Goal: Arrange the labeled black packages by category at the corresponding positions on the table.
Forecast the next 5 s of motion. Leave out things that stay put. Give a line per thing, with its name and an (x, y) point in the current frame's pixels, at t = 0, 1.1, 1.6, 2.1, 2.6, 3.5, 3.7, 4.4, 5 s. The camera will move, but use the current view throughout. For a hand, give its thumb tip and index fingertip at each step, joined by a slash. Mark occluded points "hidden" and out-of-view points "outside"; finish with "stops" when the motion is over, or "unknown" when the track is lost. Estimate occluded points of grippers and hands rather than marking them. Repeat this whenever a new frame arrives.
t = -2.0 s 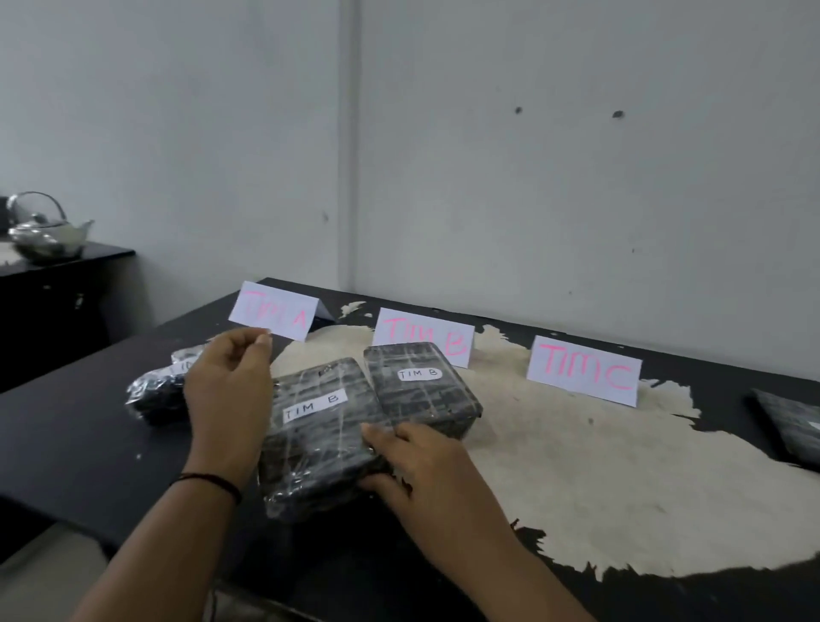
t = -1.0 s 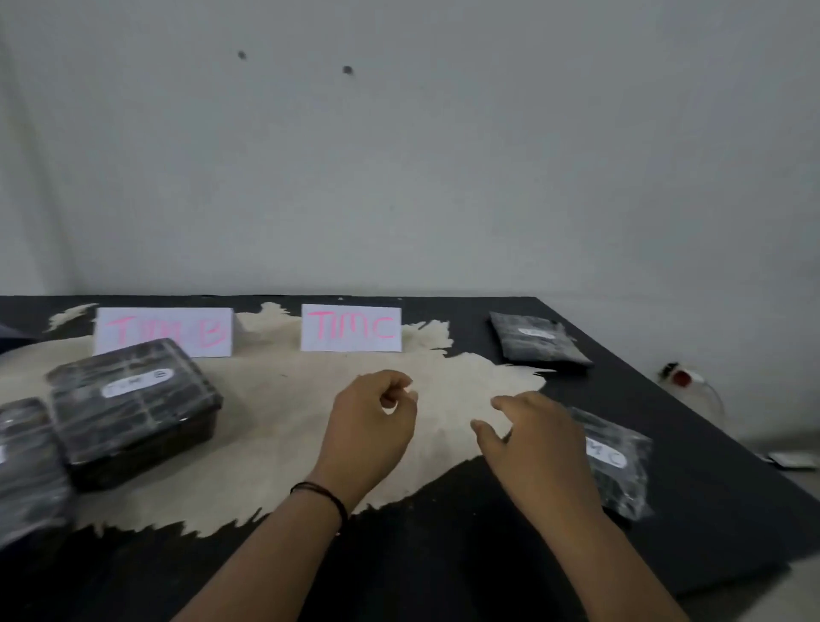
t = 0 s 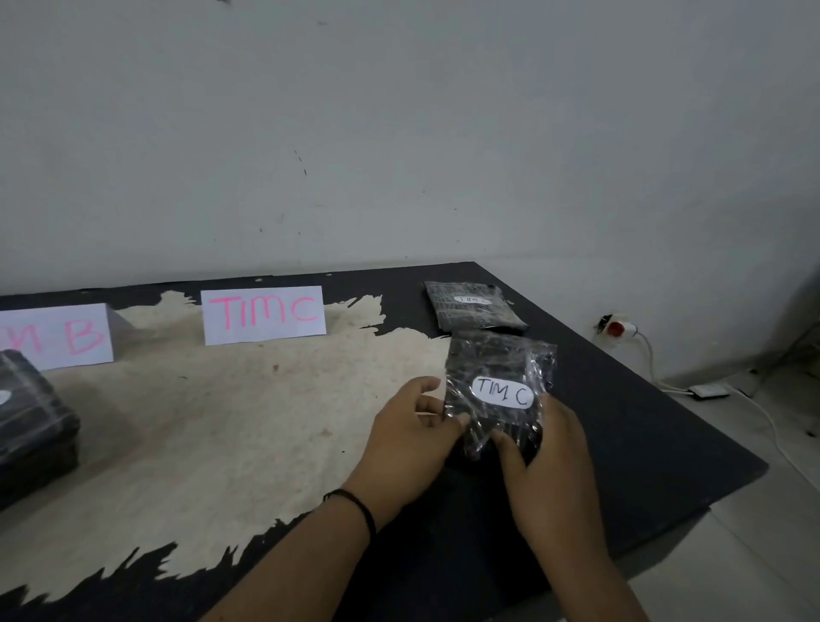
small flat black packet labeled TIM C: (500, 391) (272, 381) stops
larger flat black packet labeled TIM C: (473, 307) (473, 307) (473, 307) (473, 307) (472, 308) (386, 352) (324, 430) (267, 535) (269, 539)
left hand: (467, 412)/(446, 378) (247, 384)/(217, 363) (344, 347)/(337, 327) (441, 329)/(436, 323) (464, 328)/(459, 310) (334, 383)/(335, 359) (250, 423)/(248, 425) (187, 507)/(166, 514) (191, 501)/(171, 457)
right hand: (496, 431)/(533, 387) (282, 381)/(290, 368) (380, 330)/(391, 322) (488, 326)/(480, 330) (500, 327)/(510, 316) (430, 360)/(411, 364) (376, 435)/(359, 416) (331, 506)/(345, 469) (333, 494)/(344, 467)

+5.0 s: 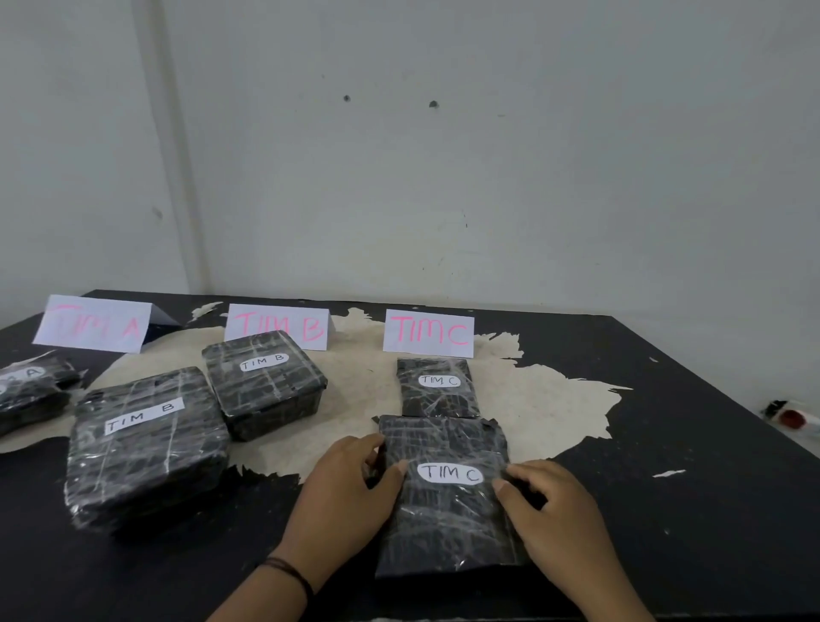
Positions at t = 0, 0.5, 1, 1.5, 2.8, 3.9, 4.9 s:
large black box labeled TIM B (rectangular label): (146, 444) (146, 444) (169, 423) (140, 415) (168, 380) (89, 345) (89, 345)
black box labeled TIM B (oval label): (264, 381) (264, 381) (258, 373) (269, 368) (275, 375) (282, 366) (282, 366)
larger flat black packet labeled TIM C: (447, 492) (428, 454) (428, 454) (428, 454) (428, 454) hidden hidden
thick black bundle labeled TIM A: (26, 400) (26, 400) (26, 400) (26, 400) (26, 400) outside outside
small black packet labeled TIM A: hidden (1, 379) (1, 379) (1, 379) (1, 379) outside (29, 358)
left hand: (405, 445)/(388, 415) (277, 398)/(280, 381) (209, 441)/(192, 397) (169, 434)/(153, 400) (109, 386)/(116, 371) outside outside
right hand: (496, 474)/(501, 459) (359, 423)/(376, 388) (274, 411)/(269, 366) (248, 399)/(263, 370) (185, 403)/(217, 350) (27, 365)/outside (35, 370)/(62, 358)

